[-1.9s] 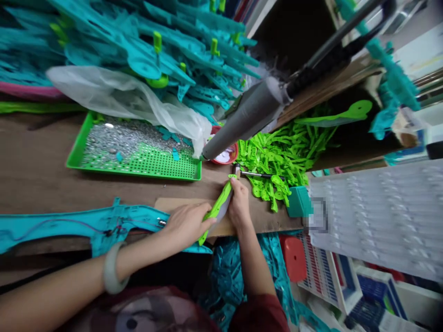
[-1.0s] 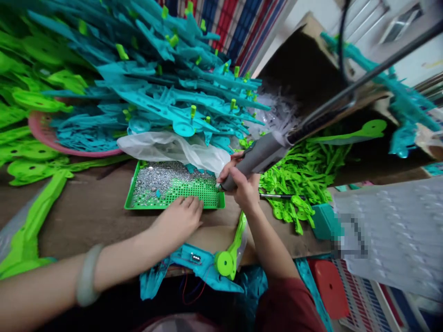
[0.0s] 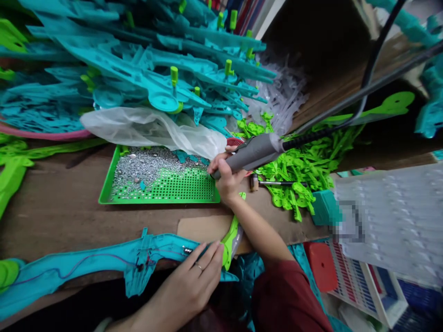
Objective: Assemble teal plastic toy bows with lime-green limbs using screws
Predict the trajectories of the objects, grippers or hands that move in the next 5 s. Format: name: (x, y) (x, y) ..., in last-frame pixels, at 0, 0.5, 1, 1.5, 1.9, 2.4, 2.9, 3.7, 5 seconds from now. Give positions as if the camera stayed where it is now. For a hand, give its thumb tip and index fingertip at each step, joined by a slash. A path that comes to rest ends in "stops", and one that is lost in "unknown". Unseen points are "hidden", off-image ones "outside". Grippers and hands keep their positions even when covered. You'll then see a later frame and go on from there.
grey electric screwdriver: (251, 154) (332, 192) (287, 183) (247, 152) (239, 148) (303, 219) (277, 186) (245, 145) (286, 217)
lime-green bow limb with clear edge: (231, 235) (229, 230) (228, 228) (224, 234) (224, 230) (225, 220) (224, 218) (218, 224) (224, 219)
left hand: (212, 278)/(224, 258) (196, 291)/(213, 264) (196, 292)/(214, 264) (199, 285)/(216, 261) (203, 272)/(218, 253) (198, 268)/(215, 248) (201, 269)/(216, 249) (205, 255)/(214, 235) (203, 271)/(216, 248)
right hand: (219, 158)/(225, 150) (277, 180)/(287, 168) (255, 185)/(260, 175) (208, 156)/(220, 137) (209, 153)/(218, 144) (258, 212)/(266, 197) unknown

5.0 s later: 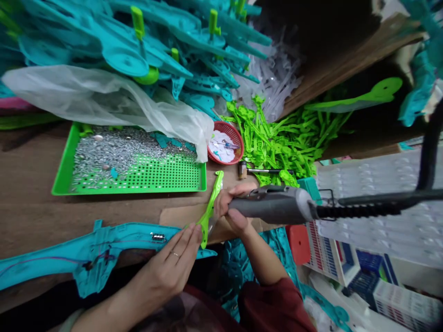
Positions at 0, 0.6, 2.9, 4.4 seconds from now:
grey electric screwdriver: (273, 206) (228, 124) (246, 106) (246, 106)
teal toy bow body with wires: (96, 255) (96, 255) (84, 259) (114, 236)
left hand: (188, 262)/(202, 238) (189, 255)/(201, 237) (17, 291)/(49, 260) (98, 275)/(110, 258)
right hand: (228, 212)/(231, 195) (193, 132)/(203, 124) (62, 319)/(65, 326) (121, 232)/(120, 239)

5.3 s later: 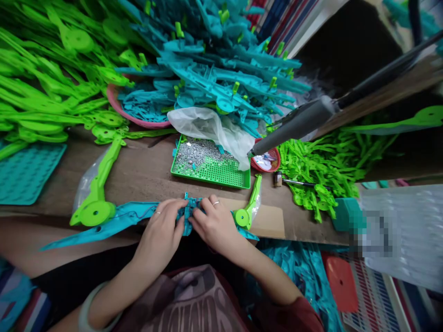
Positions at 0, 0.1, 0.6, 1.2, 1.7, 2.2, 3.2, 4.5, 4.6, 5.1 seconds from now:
left hand: (182, 216)/(189, 205) (184, 216)/(191, 206) (186, 216)/(193, 207) (187, 217)/(195, 210) (188, 217)/(202, 210) (190, 217)/(202, 210) (204, 213)/(202, 215) (196, 215)/(205, 208) stops
right hand: (190, 217)/(197, 216) (190, 218)/(198, 215) (198, 211)/(198, 213) (202, 209)/(200, 213) (200, 215)/(200, 215) (200, 209)/(201, 212) (232, 229)/(225, 225) (222, 202)/(220, 208) (225, 202)/(221, 208) (224, 204)/(216, 209)

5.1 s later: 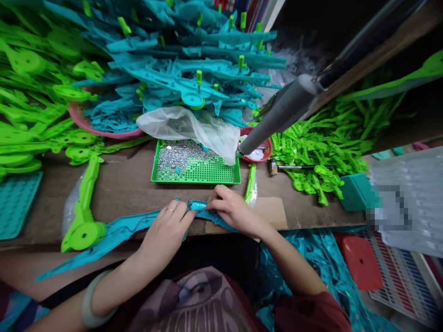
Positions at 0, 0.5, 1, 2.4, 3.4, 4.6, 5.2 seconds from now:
left hand: (186, 217)/(193, 212) (186, 218)/(195, 208) (185, 217)/(195, 207) (186, 217)/(196, 208) (187, 218)/(196, 208) (189, 221)/(199, 215) (201, 221)/(203, 217)
right hand: (212, 205)/(206, 211) (210, 209)/(204, 211) (208, 209)/(200, 210) (208, 210)/(199, 212) (208, 212)/(194, 212) (214, 206)/(209, 211) (223, 218)/(219, 216)

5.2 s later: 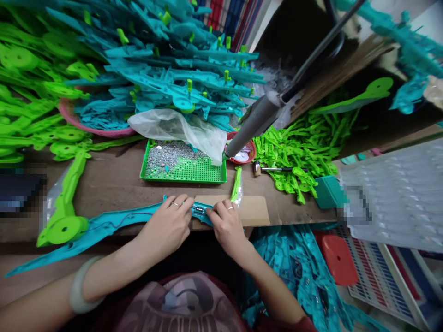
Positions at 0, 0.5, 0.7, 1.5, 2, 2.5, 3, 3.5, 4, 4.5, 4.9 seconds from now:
teal toy bow body with wires: (166, 210) (166, 210) (166, 209) (165, 210) (166, 220) (168, 219) (165, 212) (166, 208) stops
left hand: (188, 217)/(190, 213) (191, 214)/(190, 217) (192, 211)/(190, 215) (198, 214)/(201, 213) (197, 215)/(202, 212) (183, 213)/(193, 203) (176, 226)/(182, 219) (180, 217)/(183, 213) (178, 219)/(188, 213) stops
right hand: (210, 214)/(206, 213) (212, 218)/(207, 214) (213, 218)/(207, 216) (211, 225)/(213, 225) (214, 229)/(206, 221) (211, 235)/(204, 222) (189, 216)/(185, 211) (189, 208)/(188, 209) (213, 211)/(213, 213) (207, 210)/(205, 209) (213, 204)/(214, 205)

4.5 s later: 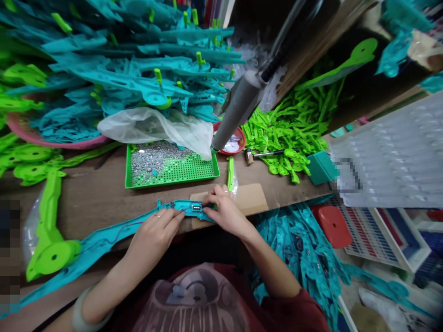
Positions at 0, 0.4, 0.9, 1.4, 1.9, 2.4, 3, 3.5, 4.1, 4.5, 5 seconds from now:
left hand: (177, 223)/(185, 215) (178, 222)/(184, 215) (178, 221)/(185, 215) (182, 216)/(185, 215) (184, 214)/(189, 212) (185, 215)/(189, 212) (183, 237)/(194, 222) (177, 229)/(184, 221) (176, 226)/(181, 223) (183, 225)/(191, 215) (184, 223)/(189, 213)
right hand: (204, 208)/(202, 208) (209, 202)/(210, 203) (194, 203)/(191, 205) (195, 206)/(198, 206) (200, 201)/(202, 204) (203, 207)/(199, 209) (200, 209)/(199, 211) (194, 205)/(194, 208) (197, 205)/(200, 207) (193, 206)/(194, 208) (198, 200)/(200, 203)

